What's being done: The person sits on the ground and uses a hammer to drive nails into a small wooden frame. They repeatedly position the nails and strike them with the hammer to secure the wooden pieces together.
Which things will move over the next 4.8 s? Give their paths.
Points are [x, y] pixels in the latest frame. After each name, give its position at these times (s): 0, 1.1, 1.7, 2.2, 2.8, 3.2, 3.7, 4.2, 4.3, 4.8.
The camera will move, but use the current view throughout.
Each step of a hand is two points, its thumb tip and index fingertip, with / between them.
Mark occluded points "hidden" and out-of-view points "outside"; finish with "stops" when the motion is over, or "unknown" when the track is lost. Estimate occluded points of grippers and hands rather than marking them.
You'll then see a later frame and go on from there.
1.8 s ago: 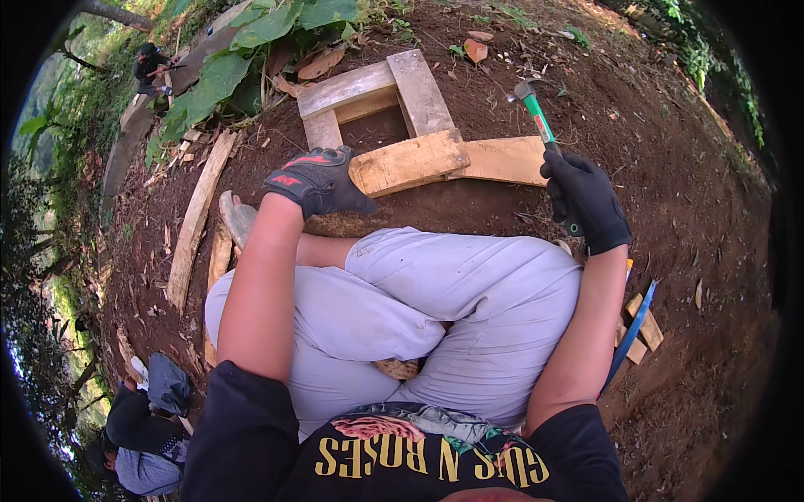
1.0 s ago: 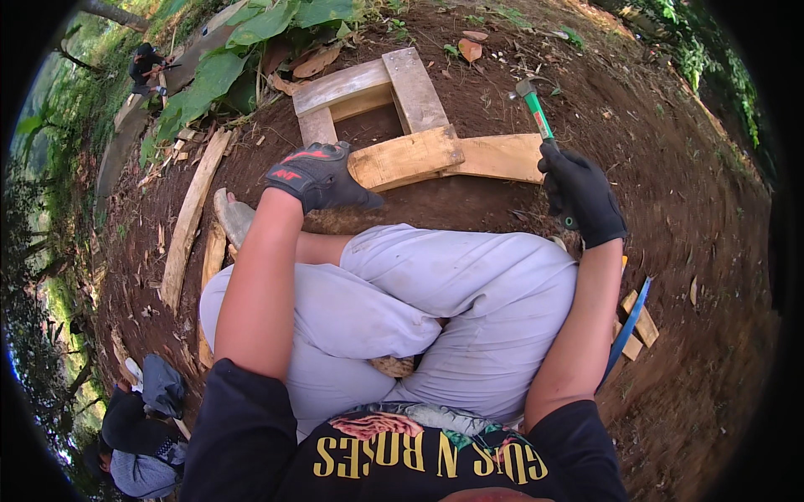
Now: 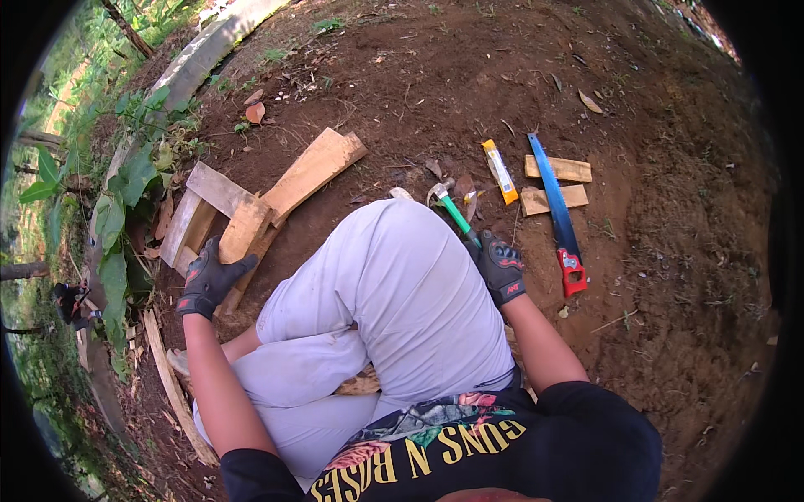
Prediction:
green-handled claw hammer: [456, 215] [449, 194] hidden hidden hidden hidden hidden hidden hidden hidden
left hand: [255, 261]/[214, 238] [257, 250]/[220, 233] [229, 226]/[218, 220] [231, 233]/[219, 225] [232, 232]/[216, 224] [198, 203]/[194, 189] [208, 205]/[207, 197] [232, 214]/[231, 211] [240, 215]/[238, 213] [248, 219]/[248, 216]
right hand: [470, 241]/[482, 242] [453, 119]/[450, 121] [429, 100]/[427, 94] [444, 150]/[447, 136] [444, 136]/[451, 133] [220, 154]/[217, 159] [216, 190]/[211, 194] [313, 122]/[326, 89] [392, 141]/[402, 114] [476, 230]/[482, 216]

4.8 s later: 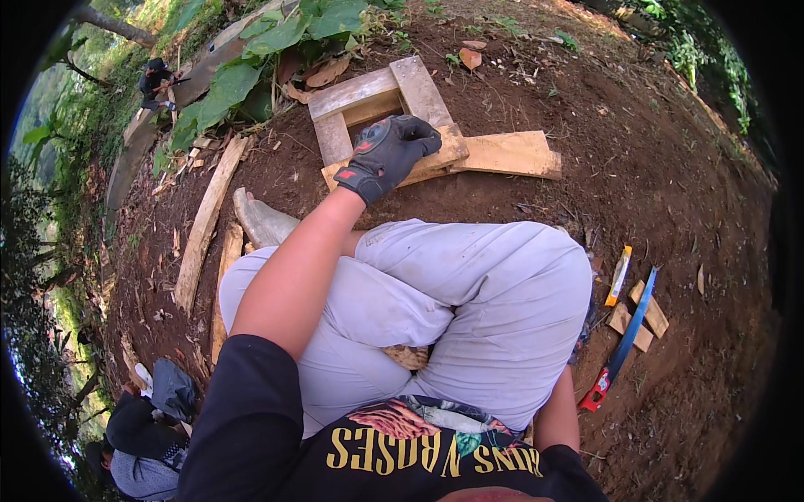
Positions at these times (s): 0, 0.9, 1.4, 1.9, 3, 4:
green-handled claw hammer: hidden hidden hidden hidden [661, 218] [500, 152]
right hand: [571, 302]/[580, 295] [568, 318]/[575, 314] [563, 342]/[566, 340] [573, 327]/[571, 326] [605, 285]/[598, 269] [502, 234]/[512, 231]

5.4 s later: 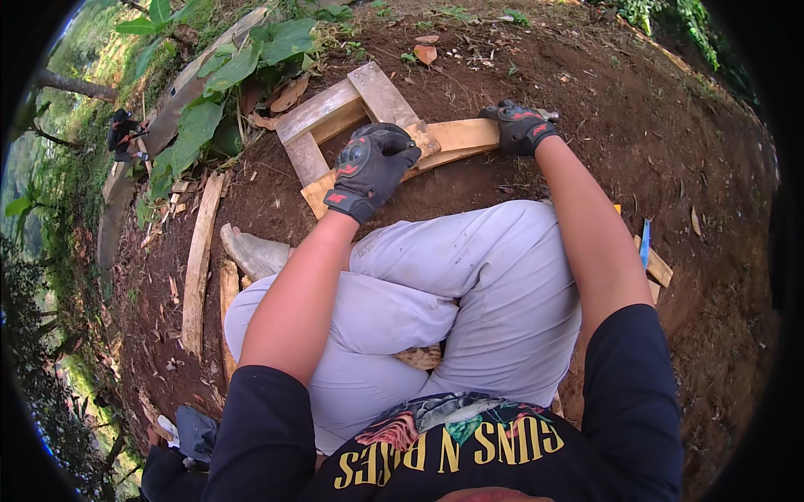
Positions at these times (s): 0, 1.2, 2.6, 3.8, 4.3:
green-handled claw hammer: hidden [558, 187] [467, 152] [489, 85] [474, 138]
left hand: [413, 153]/[406, 147] [414, 154]/[407, 150] [417, 157]/[414, 153] [404, 186]/[375, 144] [375, 161]/[369, 145]
right hand: [505, 142]/[480, 114] [509, 141]/[509, 102] [516, 173]/[513, 160] [506, 126]/[514, 129] [516, 162]/[515, 154]

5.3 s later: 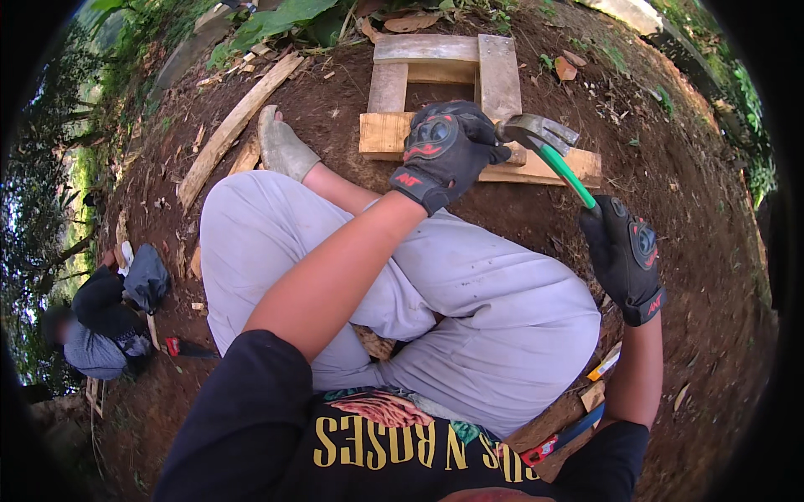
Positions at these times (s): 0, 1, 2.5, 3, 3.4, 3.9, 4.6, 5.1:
green-handled claw hammer: [562, 169] [628, 180] [611, 147] [544, 165] [669, 143] [560, 157] [684, 156] [554, 172]
left hand: [503, 158]/[490, 149] [502, 150]/[494, 140] [436, 134]/[437, 116] [436, 132]/[435, 113] [438, 133]/[438, 114] [437, 130]/[436, 114] [442, 137]/[443, 119] [438, 133]/[439, 113]
right hand: [590, 222]/[593, 209] [598, 225]/[603, 221] [609, 212]/[612, 211] [586, 214]/[592, 210] [595, 210]/[600, 209] [593, 205]/[601, 201] [599, 210]/[605, 216] [590, 206]/[598, 206]

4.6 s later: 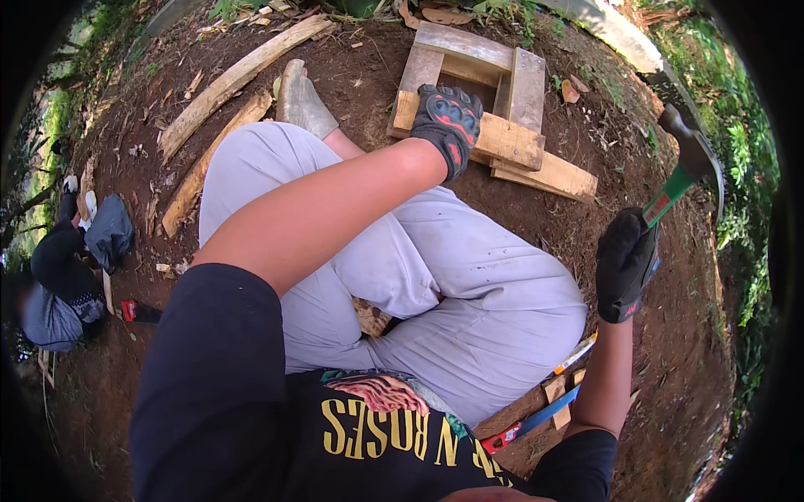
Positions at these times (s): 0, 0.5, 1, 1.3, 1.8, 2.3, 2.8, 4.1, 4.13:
green-handled claw hammer: [671, 191] [557, 180] [642, 177] [564, 340] [479, 375] [479, 375] [479, 375] hidden hidden
left hand: [458, 129]/[461, 112] [455, 124]/[460, 106] [449, 127]/[455, 109] [445, 131]/[453, 96] [422, 159]/[435, 109] [304, 127]/[298, 102] [310, 129]/[304, 111] [533, 166]/[526, 149] [532, 163]/[524, 147]
right hand: [591, 220]/[594, 226] [582, 215]/[587, 217] [616, 224]/[614, 228] [539, 360]/[537, 361] [483, 383]/[482, 385] [572, 300]/[579, 290] [568, 300]/[582, 287] [547, 176]/[538, 162] [544, 175]/[535, 160]

